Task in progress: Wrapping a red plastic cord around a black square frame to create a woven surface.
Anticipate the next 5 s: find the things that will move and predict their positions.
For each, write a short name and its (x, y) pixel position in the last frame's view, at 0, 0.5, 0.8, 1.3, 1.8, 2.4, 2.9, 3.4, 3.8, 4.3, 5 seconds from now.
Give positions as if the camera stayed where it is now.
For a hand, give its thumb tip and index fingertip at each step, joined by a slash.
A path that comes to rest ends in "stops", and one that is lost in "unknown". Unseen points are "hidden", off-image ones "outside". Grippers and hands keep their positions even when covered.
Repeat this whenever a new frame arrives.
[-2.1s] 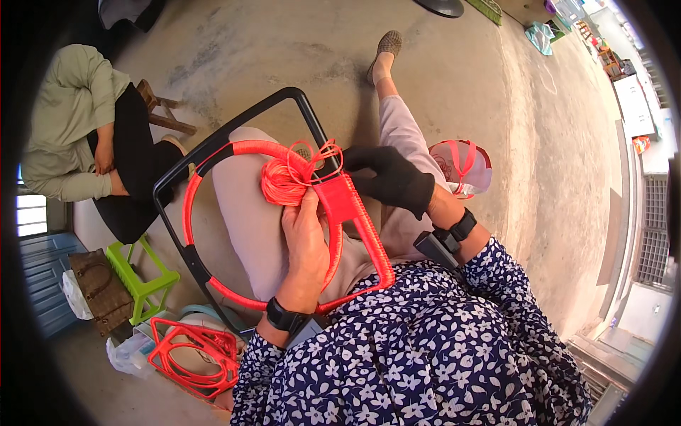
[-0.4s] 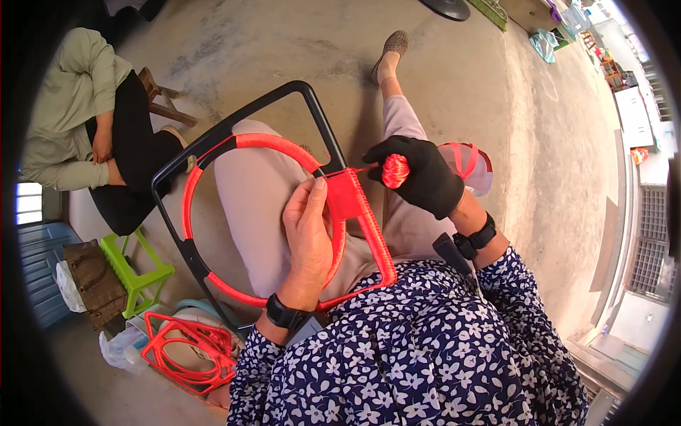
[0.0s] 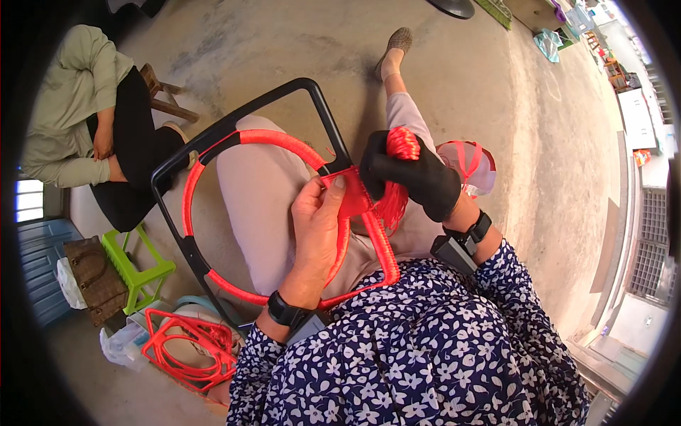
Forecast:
black square frame with red-wrapped ring: (267, 206) (270, 207) (271, 206) (272, 206) (291, 193) (269, 208) stops
bundle of red plastic cord: (397, 176) (420, 181) (425, 186) (444, 191) (554, 230) (503, 201) (377, 147) (462, 191) (528, 173) (393, 198) (416, 166)
left hand: (338, 176)/(345, 176) (351, 183)/(357, 177) (348, 186)/(358, 180) (338, 182)/(348, 178) (340, 165)/(344, 169) (319, 181)/(323, 172) (309, 184)/(293, 166) (320, 175)/(329, 175) (314, 175)/(325, 173) (323, 186)/(323, 167) (313, 174)/(322, 169)
right hand: (369, 167)/(372, 173) (417, 144)/(414, 169) (420, 153)/(413, 174) (446, 158)/(437, 173) (429, 43)/(433, 39) (344, 191)/(335, 155) (385, 140)/(382, 119) (451, 183)/(456, 174) (527, 155)/(523, 151) (370, 193)/(366, 189) (418, 134)/(405, 141)

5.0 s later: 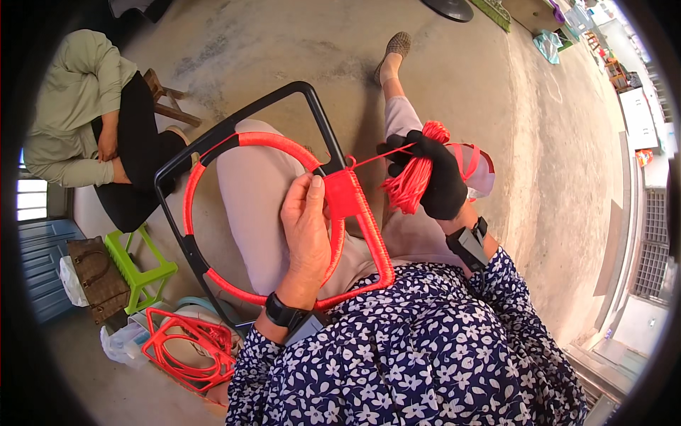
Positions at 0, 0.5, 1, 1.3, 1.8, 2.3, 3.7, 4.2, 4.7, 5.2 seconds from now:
black square frame with red-wrapped ring: (267, 209) (268, 206) (266, 208) (269, 209) (267, 210) (272, 208) (272, 213) (268, 210) (255, 206) (256, 201)
bundle of red plastic cord: (417, 170) (415, 155) (415, 157) (420, 159) (412, 159) (421, 158) (388, 193) (432, 185) (402, 194) (400, 179)
left hand: (314, 178)/(323, 174) (311, 172)/(324, 173) (312, 179)/(318, 174) (318, 173)/(328, 173) (309, 179)/(317, 174) (338, 175)/(352, 170) (330, 186)/(335, 192) (337, 178)/(344, 173) (309, 187)/(319, 171) (331, 189)/(335, 178)
right hand: (419, 139)/(406, 145) (424, 119)/(412, 123) (423, 122)/(414, 128) (430, 124)/(422, 131) (419, 121)/(412, 132) (426, 122)/(422, 132) (360, 182)/(369, 187) (424, 158)/(414, 164) (377, 179)/(374, 179) (383, 160)/(376, 159)

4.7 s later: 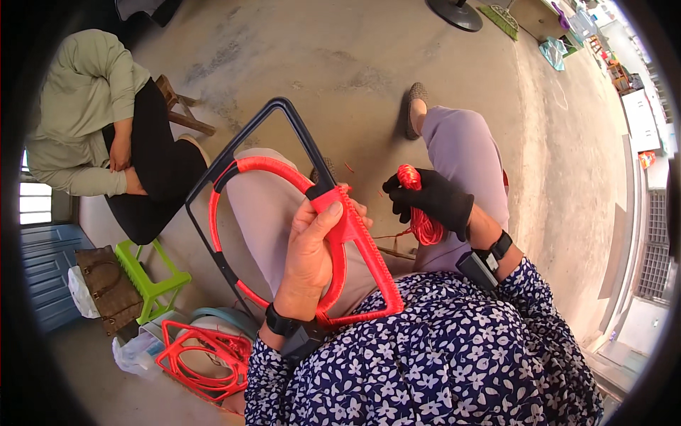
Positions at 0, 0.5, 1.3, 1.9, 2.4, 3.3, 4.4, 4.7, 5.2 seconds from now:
bundle of red plastic cord: (418, 207) (415, 192) (379, 134) (364, 133) (374, 157) (369, 165) (293, 177) (285, 188) (322, 178)
left hand: (334, 203)/(342, 187) (354, 204)/(357, 194) (342, 196)/(349, 195) (340, 195)/(341, 189) (341, 204)/(340, 200) (341, 207)/(338, 211) (311, 195)/(317, 192) (298, 197)/(305, 189) (315, 194)/(322, 182)
right hand: (395, 193)/(391, 193) (400, 175)/(392, 174) (360, 118)/(365, 109) (342, 123)/(342, 111) (348, 148)/(349, 129) (342, 162)/(347, 148) outside (437, 280)/(408, 295) (358, 191)/(354, 171)

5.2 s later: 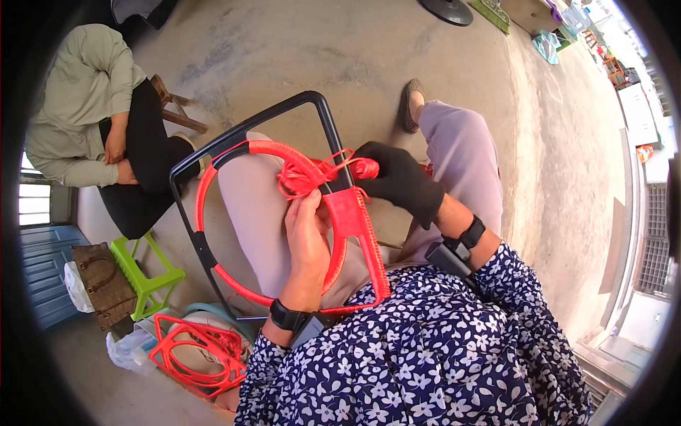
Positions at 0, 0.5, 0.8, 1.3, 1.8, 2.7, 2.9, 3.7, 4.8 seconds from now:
bundle of red plastic cord: (319, 175) (349, 162) (474, 147) (432, 189) (482, 166) (385, 201) (454, 171) (414, 254) (504, 134)
left hand: (311, 191)/(319, 179) (324, 188)/(325, 176) (321, 191)/(318, 179) (323, 189)/(327, 185) (320, 187)/(326, 187) (352, 193)/(354, 182) (321, 185)/(329, 184) (327, 187)/(339, 186) (308, 185)/(314, 178)
right hand: (355, 188)/(352, 168) (366, 145)/(352, 139) (503, 121)/(485, 118) (419, 161)/(405, 170) (465, 142)/(458, 135) (350, 193)/(359, 199) (455, 127)/(432, 127) (394, 258)/(373, 219) (504, 113)/(504, 108)

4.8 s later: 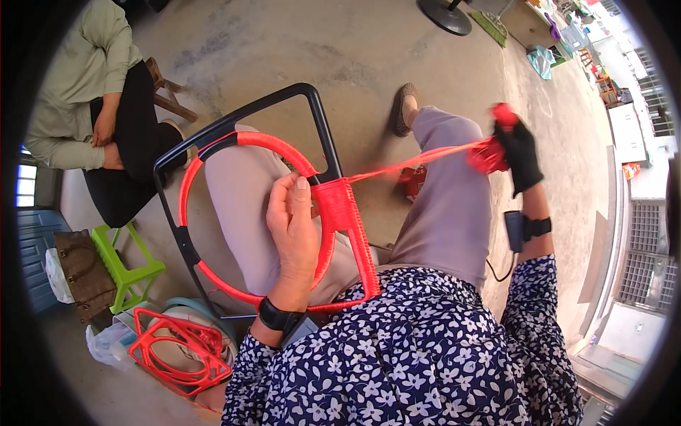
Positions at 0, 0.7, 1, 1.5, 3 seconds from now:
bundle of red plastic cord: (494, 144) (394, 198) (394, 178) (423, 159) (498, 160)
left hand: (300, 181)/(306, 175) (307, 178)/(316, 176) (311, 180)/(328, 178) (310, 185)/(318, 185) (310, 180)/(315, 171)
right hand: (496, 123)/(496, 118) (370, 184)/(357, 180) (398, 135)/(391, 149) (405, 133)/(406, 129) (522, 142)/(496, 130)

